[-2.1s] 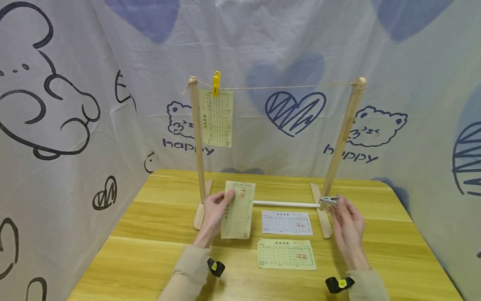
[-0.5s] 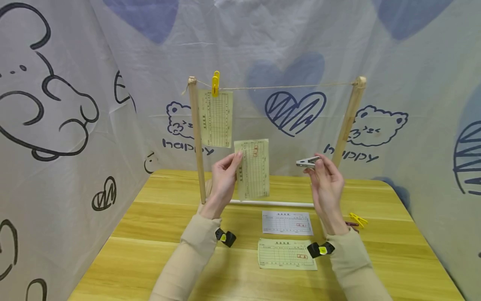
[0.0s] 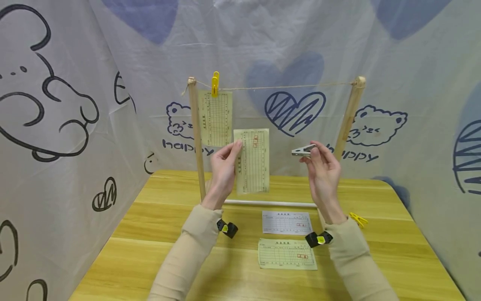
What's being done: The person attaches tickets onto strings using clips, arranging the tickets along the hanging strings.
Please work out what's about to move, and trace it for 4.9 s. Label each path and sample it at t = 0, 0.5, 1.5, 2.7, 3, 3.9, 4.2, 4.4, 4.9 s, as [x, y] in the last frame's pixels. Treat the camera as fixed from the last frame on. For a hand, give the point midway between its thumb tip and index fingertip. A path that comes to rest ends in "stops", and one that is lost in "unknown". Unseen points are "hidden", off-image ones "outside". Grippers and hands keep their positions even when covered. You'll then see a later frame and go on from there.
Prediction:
pale yellow ticket: [253, 161] [253, 148] [252, 137] [253, 129] stops
gray clothespin: [303, 151] [299, 135] [295, 106] [276, 78] [271, 75] [260, 79] [257, 79] stops
left hand: [241, 142] [241, 133] [238, 120] [237, 113] stops
right hand: [306, 146] [303, 130] [298, 101] [279, 73] [272, 68] [260, 70] [256, 70] [253, 70] [250, 72]

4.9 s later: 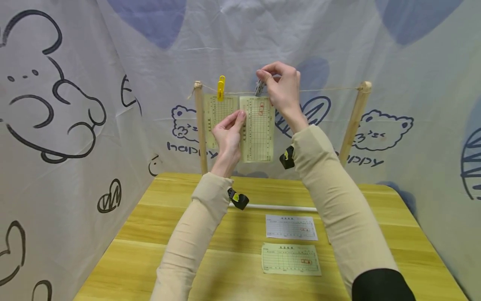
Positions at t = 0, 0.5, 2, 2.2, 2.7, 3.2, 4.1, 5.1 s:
gray clothespin: [260, 86] [259, 88] [259, 92] stops
right hand: [256, 76] [254, 78] [251, 84] [250, 84] [250, 85] [249, 84] [250, 85] [253, 84]

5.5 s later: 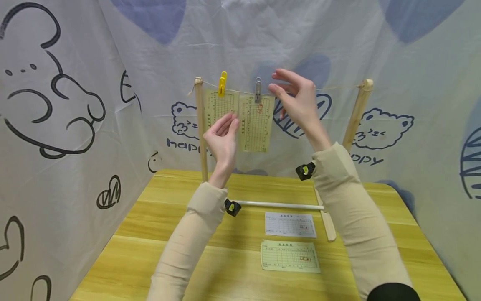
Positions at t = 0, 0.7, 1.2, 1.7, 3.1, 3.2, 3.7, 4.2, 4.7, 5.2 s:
pale yellow ticket: [290, 257] [290, 257] [290, 257] [290, 257] [255, 251] [253, 250] [245, 250] [240, 249] [237, 248] [236, 247]
left hand: [235, 118] [245, 164] [262, 202] [288, 233] [256, 235] [253, 236] [253, 235] [249, 237] stops
right hand: [268, 83] [314, 161] [333, 201] [336, 212] [333, 216] stops

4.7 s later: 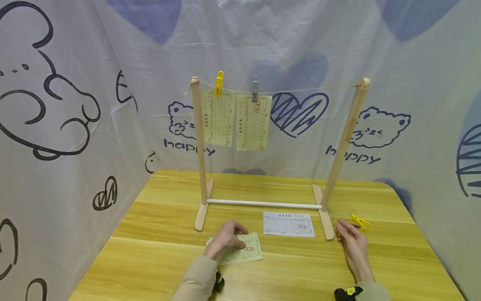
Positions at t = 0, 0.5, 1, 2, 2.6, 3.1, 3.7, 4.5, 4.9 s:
left hand: [244, 236] [244, 236] [244, 229] [242, 227] stops
right hand: [330, 216] [330, 216] [332, 216] [346, 226] [342, 226] [339, 229] [343, 224] [349, 214] [350, 211]

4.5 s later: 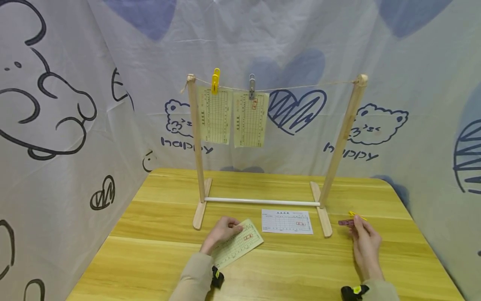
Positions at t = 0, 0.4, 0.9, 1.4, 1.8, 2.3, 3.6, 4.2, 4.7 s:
pale yellow ticket: [236, 243] [237, 244] [239, 238] [249, 223] [258, 214] [268, 202] [279, 173] [283, 160] [286, 152]
purple clothespin: [347, 222] [347, 216] [342, 206] [337, 200] [330, 194] [323, 181] [315, 146] [315, 130] [314, 115]
left hand: [241, 225] [241, 223] [241, 215] [245, 201] [251, 193] [258, 181] [266, 155] [268, 143] [271, 135]
right hand: [347, 211] [347, 208] [344, 201] [339, 195] [333, 188] [326, 176] [319, 140] [318, 124] [315, 110]

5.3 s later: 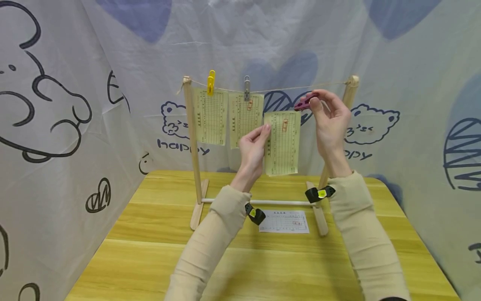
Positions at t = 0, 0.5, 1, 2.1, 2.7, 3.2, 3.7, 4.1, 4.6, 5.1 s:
pale yellow ticket: [282, 143] [283, 137] [282, 134] [284, 130] stops
purple clothespin: [305, 102] [302, 93] [297, 87] [290, 81] [287, 83] [286, 85] [286, 88] stops
left hand: [267, 126] [267, 121] [267, 117] [268, 111] stops
right hand: [306, 97] [301, 88] [297, 81] [286, 70] [282, 72] [281, 73] [280, 77] [279, 78] stops

